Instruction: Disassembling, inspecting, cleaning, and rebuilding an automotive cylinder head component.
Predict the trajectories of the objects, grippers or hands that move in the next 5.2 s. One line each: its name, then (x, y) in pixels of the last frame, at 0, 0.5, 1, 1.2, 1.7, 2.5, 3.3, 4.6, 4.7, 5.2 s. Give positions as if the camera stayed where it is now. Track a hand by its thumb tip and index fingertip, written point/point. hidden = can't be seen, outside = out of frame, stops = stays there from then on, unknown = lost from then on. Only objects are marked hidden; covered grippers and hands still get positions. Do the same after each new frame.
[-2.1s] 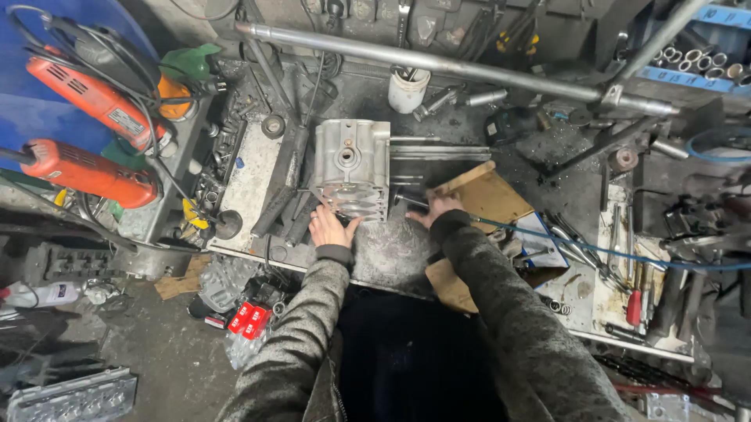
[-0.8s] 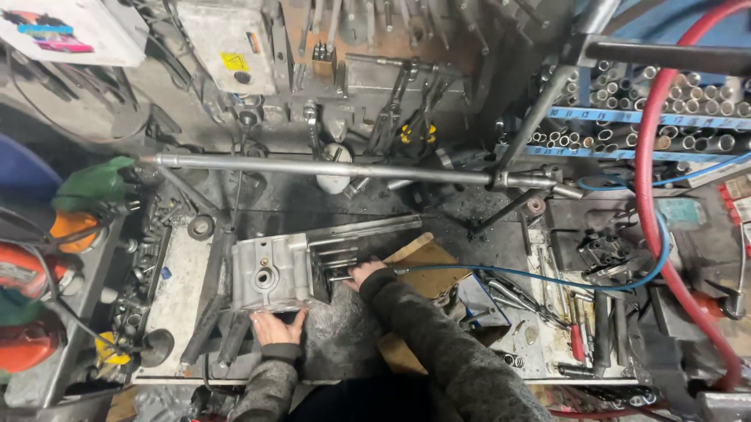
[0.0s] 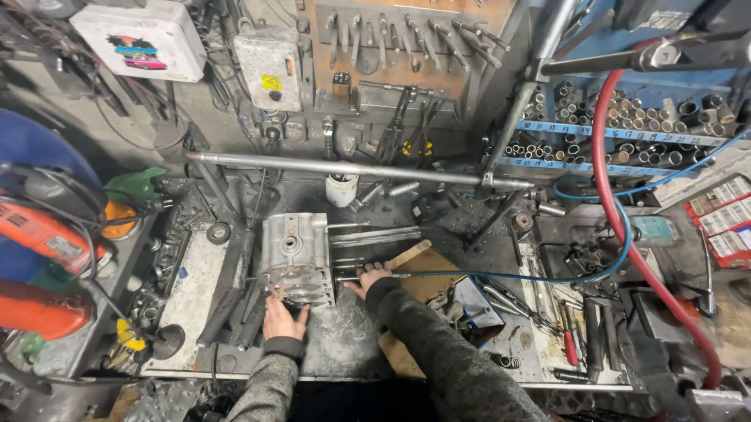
aluminium cylinder head: (297, 258) (285, 276) (286, 303) (286, 303) (295, 295) (303, 296) (307, 290) (299, 293) (291, 293) (297, 288)
air tool with blue hose: (366, 278) (369, 292) (379, 330) (376, 346) (353, 336) (344, 322) (349, 306) (380, 315) (379, 312) (357, 308)
left hand: (307, 307)/(275, 292) (303, 331)/(275, 305) (354, 361)/(314, 328) (344, 390)/(331, 368) (308, 295)/(312, 260) (338, 276)/(322, 243) (342, 266)/(322, 237) (337, 278)/(326, 243) (343, 278)/(328, 254) (347, 282)/(336, 284)
right hand: (344, 287)/(359, 273) (368, 294)/(375, 287) (376, 339)/(385, 339) (372, 353)/(379, 355) (344, 338)/(349, 342) (340, 323)/(351, 324) (342, 307)/(355, 312) (356, 308)/(377, 307) (358, 309)/(378, 308) (332, 307)/(353, 302)

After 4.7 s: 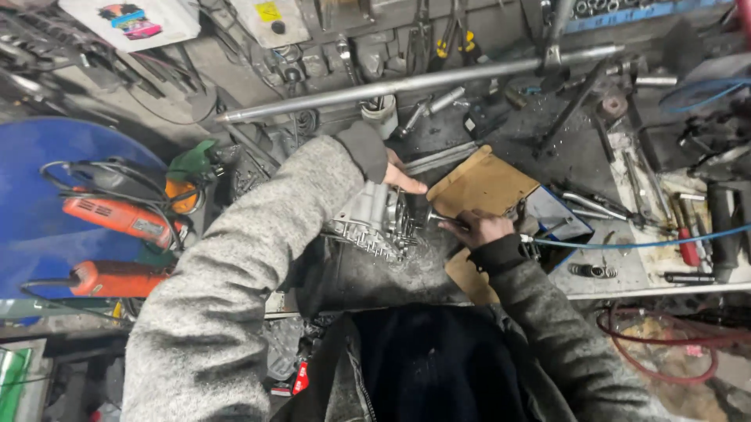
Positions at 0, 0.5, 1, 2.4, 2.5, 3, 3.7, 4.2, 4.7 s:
aluminium cylinder head: (371, 219) (375, 214) (377, 221) (378, 218) (379, 218) (380, 217) (393, 228) (394, 235) (385, 226)
air tool with blue hose: (462, 225) (438, 224) (438, 231) (440, 229) (440, 230) (442, 229) (479, 243) (448, 257) (442, 236)
left hand: (420, 196)/(399, 175) (424, 200)/(412, 204) (400, 204)/(420, 212) (417, 208)/(412, 213) (414, 210)/(416, 216) (420, 206)/(414, 211) (435, 222)/(417, 216) (438, 223)/(421, 214) (429, 215)/(419, 206)
right hand: (439, 225)/(460, 221) (413, 226)/(433, 219) (417, 232)/(423, 221) (422, 234)/(424, 218) (423, 234)/(426, 218) (423, 235)/(427, 216) (458, 241)/(462, 234) (431, 255)/(434, 251) (426, 245)/(429, 235)

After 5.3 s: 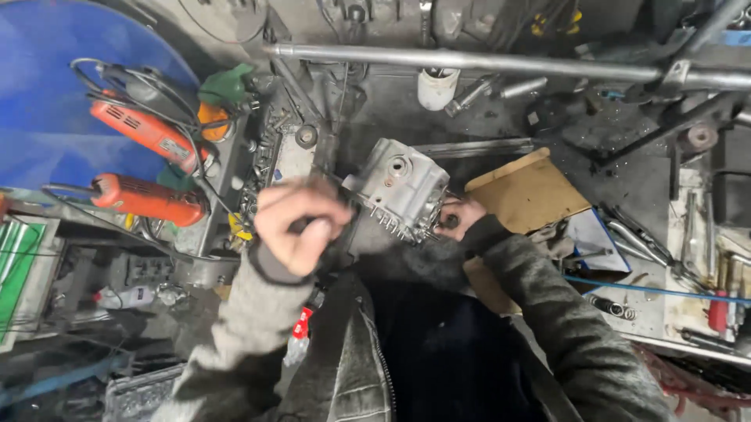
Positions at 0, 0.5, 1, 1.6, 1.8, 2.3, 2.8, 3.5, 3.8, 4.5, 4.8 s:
aluminium cylinder head: (399, 188) (401, 178) (385, 176) (401, 177) (404, 179) (404, 175) (392, 174) (406, 160) stops
air tool with blue hose: (453, 219) (446, 216) (443, 211) (452, 218) (453, 222) (450, 220) (444, 220) (460, 220) (463, 228) (466, 230) (462, 240)
left hand: (329, 220)/(343, 212) (390, 229)/(387, 228) (389, 222)/(384, 219) (401, 224)/(391, 221) (403, 225)/(393, 223) (396, 228)/(392, 227) (395, 225)/(391, 222) (403, 231)/(394, 228) (404, 232)/(395, 229) (403, 224)/(402, 224) (398, 223)/(399, 222)
right hand: (435, 233)/(446, 222) (429, 228)/(438, 217) (430, 222)/(439, 212) (433, 221)/(449, 212) (436, 222)/(448, 214) (437, 220)/(444, 210) (435, 217)/(442, 209) (445, 221)/(460, 215) (450, 231)/(464, 218) (460, 234)/(465, 221) (457, 246)/(462, 239)

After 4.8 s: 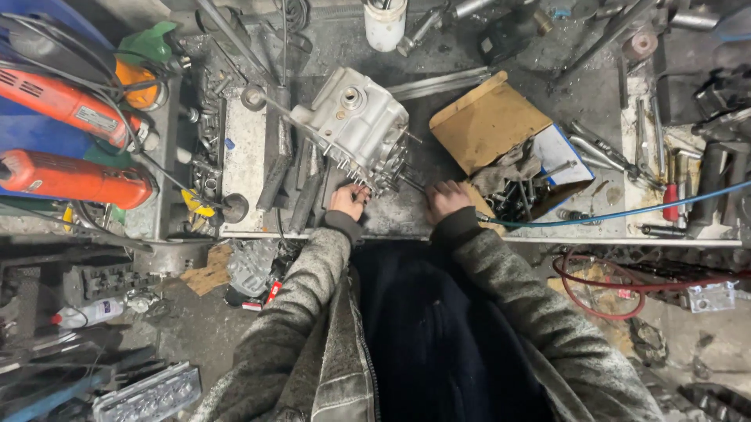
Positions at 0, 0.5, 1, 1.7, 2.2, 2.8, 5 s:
aluminium cylinder head: (356, 125) (340, 143) (349, 139) (340, 141) (338, 138) (326, 141) (663, 77)
air tool with blue hose: (431, 195) (402, 264) (405, 221) (396, 204) (390, 200) (382, 210) hidden
left hand: (364, 190)/(365, 189) (352, 197)/(348, 199) (349, 196)/(352, 199) (346, 193)/(348, 198) (345, 192)/(346, 198) (342, 192)/(340, 195) outside
right hand: (427, 201)/(430, 193) (399, 268)/(419, 271) (397, 219)/(407, 219) (385, 205)/(396, 208) (383, 197)/(392, 201) (382, 206)/(388, 208) unknown

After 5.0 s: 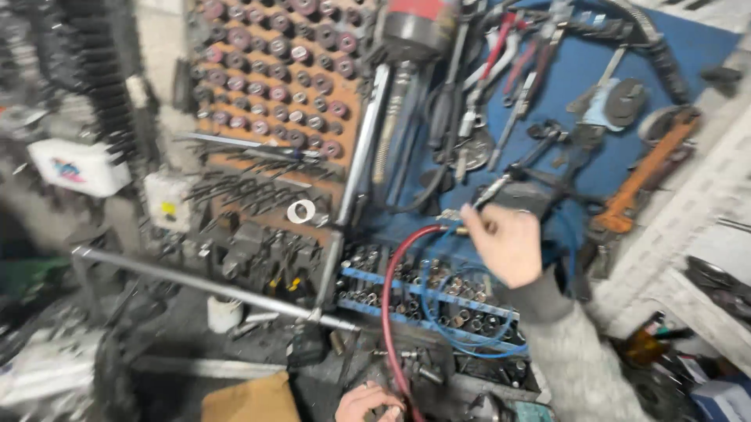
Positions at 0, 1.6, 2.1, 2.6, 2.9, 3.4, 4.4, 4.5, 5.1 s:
aluminium cylinder head: (53, 369) (46, 347) (4, 291) outside outside outside (19, 276) (24, 272) (26, 269)
left hand: (397, 413)/(396, 409) outside (100, 328)/(72, 300) (2, 358)/outside outside (17, 354)/outside (110, 318)/(107, 271) (111, 315)/(113, 269) (120, 304)/(131, 267)
right hand: (464, 209)/(486, 231) (52, 318)/(71, 301) unknown

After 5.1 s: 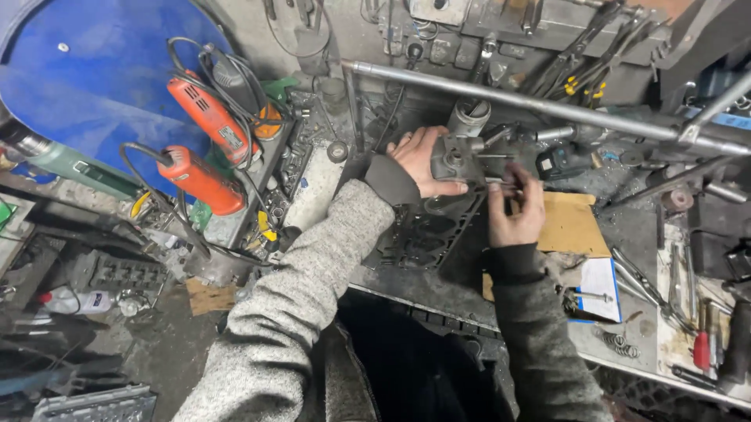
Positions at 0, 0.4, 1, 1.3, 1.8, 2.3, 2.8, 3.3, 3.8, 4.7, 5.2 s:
aluminium cylinder head: (444, 199) (445, 213) (442, 212) (450, 217) (460, 229) (471, 241) (449, 247) (471, 266) (558, 355) (513, 348) (500, 345)
open cardboard box of parts: (561, 264) (561, 264) (561, 264) (561, 264) (605, 278) (629, 280) stops
dark metal support stand: (361, 248) (361, 248) (361, 248) (361, 248) (361, 248) (361, 248) (361, 248) (406, 219) (516, 217) (555, 207) (555, 207)
dark metal support stand: (349, 204) (349, 204) (349, 204) (349, 204) (349, 204) (349, 204) (349, 204) (349, 204) (349, 204) (413, 216) (463, 192)
left hand: (463, 192)/(445, 132) (494, 154)/(474, 143) (472, 133)/(449, 153) (469, 139)/(454, 153) (444, 165)/(431, 176) (464, 199)/(457, 200) (395, 208)/(394, 205) (389, 274)/(375, 259) (486, 269)/(469, 256) (402, 249)/(383, 246) (509, 251)/(481, 231)
right hand: (486, 188)/(506, 164) (462, 235)/(511, 200) (433, 274)/(465, 254) (417, 280)/(478, 246) (470, 291)/(514, 264) (538, 283)/(567, 272) (442, 303)/(501, 247) (491, 272)/(455, 262) (529, 300)/(496, 294) (564, 345)/(532, 337) (528, 314)/(499, 305)

